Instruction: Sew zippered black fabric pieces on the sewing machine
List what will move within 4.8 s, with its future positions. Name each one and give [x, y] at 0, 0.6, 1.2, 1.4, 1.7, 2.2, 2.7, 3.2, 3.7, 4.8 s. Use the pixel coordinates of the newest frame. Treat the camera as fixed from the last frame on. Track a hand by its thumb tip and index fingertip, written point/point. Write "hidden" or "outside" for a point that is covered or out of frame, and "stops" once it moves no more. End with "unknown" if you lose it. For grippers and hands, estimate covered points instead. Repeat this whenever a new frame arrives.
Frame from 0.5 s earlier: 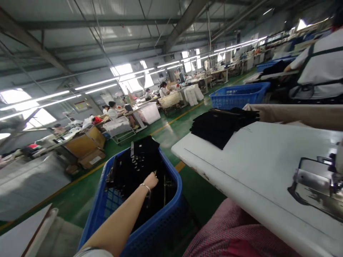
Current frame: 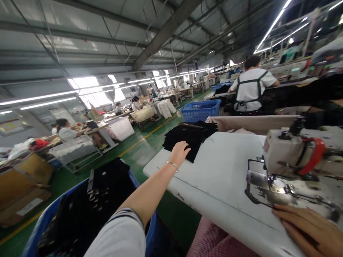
black zippered fabric pouch: [189, 138] [209, 152] [214, 190] [228, 212] [248, 244] [263, 250] [262, 245] [263, 242] [264, 251] [231, 190]
left hand: [188, 149]/[187, 146] [222, 167]/[222, 168] [231, 182]/[229, 177] [239, 199]/[239, 192] [252, 228]/[249, 218] [251, 235]/[248, 229] [251, 234]/[251, 231] [246, 227]/[248, 220] [251, 230]/[250, 221] [261, 171]/[262, 169]
right hand: [284, 226]/[272, 214] [284, 226]/[273, 214] [264, 231]/[257, 220] [263, 228]/[262, 219] [285, 251]/[276, 245] outside outside/[287, 255] outside outside/[299, 254] [276, 200]/[269, 199]

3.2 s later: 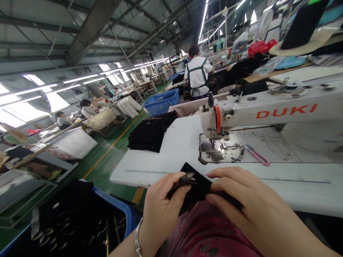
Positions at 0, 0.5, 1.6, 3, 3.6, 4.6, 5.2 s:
black zippered fabric pouch: [195, 188] [193, 194] [192, 163] [193, 159] [193, 153] [198, 151] [195, 153]
left hand: [187, 184]/[188, 179] [186, 185]/[187, 179] [208, 141]/[209, 139] [211, 152]/[217, 150] [209, 179]/[219, 162] [204, 164]/[212, 153] [210, 175]/[221, 158]
right hand: [212, 195]/[210, 193] [213, 185]/[212, 185] [218, 157]/[214, 158] [223, 161]/[218, 163] [242, 155]/[230, 154] [231, 179]/[223, 180] [227, 184]/[226, 186]

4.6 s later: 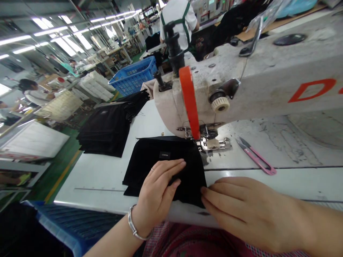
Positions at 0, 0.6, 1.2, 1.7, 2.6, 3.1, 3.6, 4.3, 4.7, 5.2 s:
black zippered fabric pouch: [165, 168] [164, 166] [163, 162] [165, 155] [165, 157] [164, 156] [163, 142] [160, 130] [159, 130] [166, 209]
left hand: [177, 183]/[188, 165] [188, 195]/[203, 168] [197, 187]/[206, 167] [197, 186]/[203, 182] [197, 188]/[206, 185] [197, 190]/[205, 189] [192, 165]/[199, 167] [190, 143]/[194, 143] [182, 145]/[193, 142] [187, 157]/[196, 149]
right hand: [218, 214]/[205, 211] [212, 212]/[210, 214] [212, 201]/[203, 203] unknown

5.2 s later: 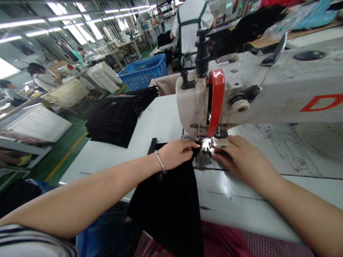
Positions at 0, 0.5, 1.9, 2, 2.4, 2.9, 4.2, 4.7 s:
black zippered fabric pouch: [167, 200] [179, 201] [175, 188] [175, 187] [176, 187] [175, 188] [178, 189] [177, 185]
left hand: [192, 154]/[201, 148] [192, 163]/[205, 150] outside/[203, 245] [194, 253]/[207, 242] [128, 225]/[130, 214] [166, 244]/[168, 227] [194, 256]/[206, 251] outside
right hand: [218, 155]/[217, 153] [215, 172]/[202, 168] [199, 254]/[198, 256] [201, 254]/outside [191, 248]/[191, 237] [199, 247]/[199, 249] outside outside/[205, 253]

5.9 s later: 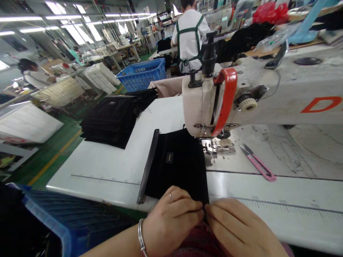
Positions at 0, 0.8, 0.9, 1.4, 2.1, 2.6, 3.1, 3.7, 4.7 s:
black zippered fabric pouch: [178, 164] [178, 138] [178, 135] [177, 124] [176, 122] [171, 129] [175, 194] [178, 190] [175, 185]
left hand: [204, 222]/[205, 211] [197, 172]/[204, 173] [196, 167]/[203, 169] [194, 146]/[201, 149] [190, 144]/[195, 142] [184, 150]/[196, 143] [193, 161]/[203, 154] [199, 165]/[205, 165] [197, 161]/[206, 157]
right hand: [216, 228]/[205, 223] [213, 181]/[203, 175] [212, 177]/[204, 170] [209, 161]/[204, 152] [219, 153]/[217, 151] [221, 154]/[218, 153] [217, 156]/[214, 154] [219, 184]/[214, 189] [215, 175]/[207, 177]

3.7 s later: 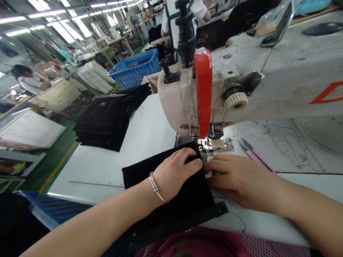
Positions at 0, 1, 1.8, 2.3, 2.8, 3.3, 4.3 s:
black zippered fabric pouch: [173, 194] [170, 187] [167, 167] [168, 144] [166, 136] [167, 139] [165, 132]
left hand: [193, 166]/[201, 165] [193, 161]/[202, 155] [204, 205]/[207, 184] [194, 172]/[201, 164] [192, 158]/[196, 151] [196, 159]/[199, 158] [193, 146]/[194, 148]
right hand: [216, 185]/[211, 190] [211, 175]/[204, 178] [215, 175]/[202, 172] [212, 168]/[200, 164] [214, 157]/[206, 152] [206, 161]/[201, 158] [207, 154]/[199, 149]

